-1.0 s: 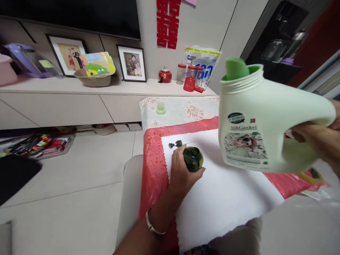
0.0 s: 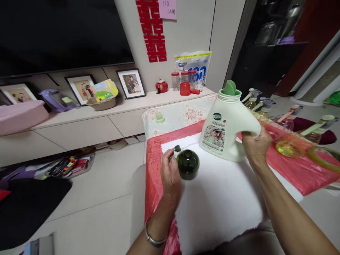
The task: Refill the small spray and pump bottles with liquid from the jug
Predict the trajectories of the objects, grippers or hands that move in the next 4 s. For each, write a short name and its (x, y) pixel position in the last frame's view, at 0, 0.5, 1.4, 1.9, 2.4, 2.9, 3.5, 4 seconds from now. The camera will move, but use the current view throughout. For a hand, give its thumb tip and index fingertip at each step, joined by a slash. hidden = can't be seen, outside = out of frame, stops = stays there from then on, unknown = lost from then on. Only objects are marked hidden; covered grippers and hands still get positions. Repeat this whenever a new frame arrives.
dark green pump head with tube: (177, 149) (176, 148) (152, 144) (157, 138) (178, 139) (185, 143) (188, 147) (188, 147)
left hand: (173, 157)/(174, 150) (172, 154)/(171, 145) (146, 142)/(145, 140) (149, 126)/(151, 115) (178, 130)/(184, 120) (186, 135)/(192, 123) (188, 146)/(196, 135) (186, 155)/(183, 142)
right hand: (243, 130)/(245, 127) (244, 130)/(246, 127) (242, 132)/(245, 131) (240, 135)/(242, 133) (240, 135)/(243, 133) (240, 135)/(243, 133) (240, 137)/(244, 135) (210, 151)/(207, 143)

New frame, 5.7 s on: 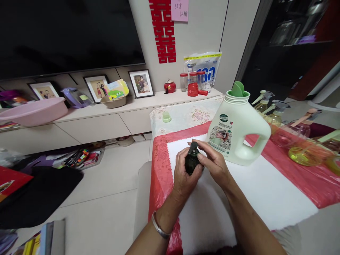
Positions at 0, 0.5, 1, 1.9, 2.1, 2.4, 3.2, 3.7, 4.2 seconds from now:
right hand: (198, 155)/(193, 142) (195, 156)/(195, 137) (193, 157)/(195, 138) (195, 156)/(193, 139) (192, 158)/(194, 139) (194, 157)/(193, 137) (194, 157)/(196, 134) (195, 156)/(195, 135) (196, 156)/(195, 137)

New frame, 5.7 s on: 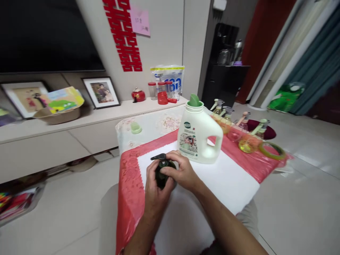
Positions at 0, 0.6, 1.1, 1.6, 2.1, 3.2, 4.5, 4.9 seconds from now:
pale green detergent jug: (198, 133) (198, 133) (198, 133) (198, 133) (198, 133) hidden (173, 144) (173, 144)
round dark green bottle: (164, 174) (163, 175) (177, 175) (235, 169) (257, 157) stops
dark green pump head with tube: (161, 158) (161, 158) (179, 153) (249, 150) (270, 143) (268, 147) stops
left hand: (169, 174)/(161, 161) (173, 178)/(156, 161) (167, 175)/(161, 159) (173, 175)/(166, 162) (175, 178)/(169, 165) (169, 179)/(170, 168) (172, 177)/(175, 175) (174, 189)/(172, 174)
right hand: (161, 169)/(160, 160) (158, 170)/(162, 164) (175, 164)/(182, 165) (243, 156)/(242, 153) (263, 146)/(265, 144) unknown

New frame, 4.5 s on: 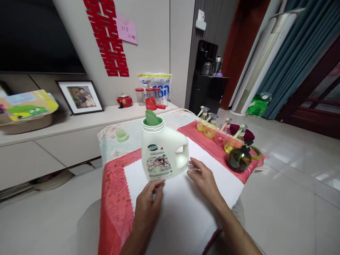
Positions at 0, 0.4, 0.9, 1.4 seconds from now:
left hand: (162, 186)/(165, 183) (164, 198)/(162, 182) (159, 215)/(150, 182) (158, 214)/(154, 185)
right hand: (187, 169)/(188, 159) (176, 199)/(174, 184) (182, 209)/(184, 181) (184, 209)/(181, 179)

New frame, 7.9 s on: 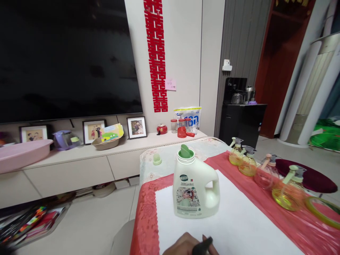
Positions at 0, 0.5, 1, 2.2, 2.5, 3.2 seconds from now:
round dark green bottle: hidden hidden (247, 215) (205, 146) (203, 145) (200, 143)
dark green pump head with tube: hidden (168, 194) (171, 206) (176, 216) stops

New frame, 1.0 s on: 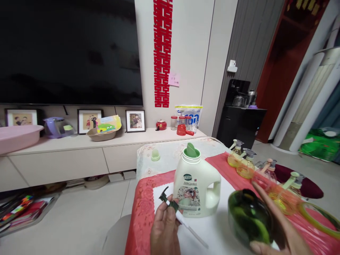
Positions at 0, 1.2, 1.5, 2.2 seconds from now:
round dark green bottle: (250, 218) (212, 146) (211, 145) (209, 142)
dark green pump head with tube: (172, 205) (174, 214) stops
left hand: (172, 203)/(169, 199) (177, 211)/(174, 210) stops
right hand: (252, 234)/(257, 188) (218, 156)/(205, 129) (219, 153)/(201, 130) (221, 148)/(196, 130)

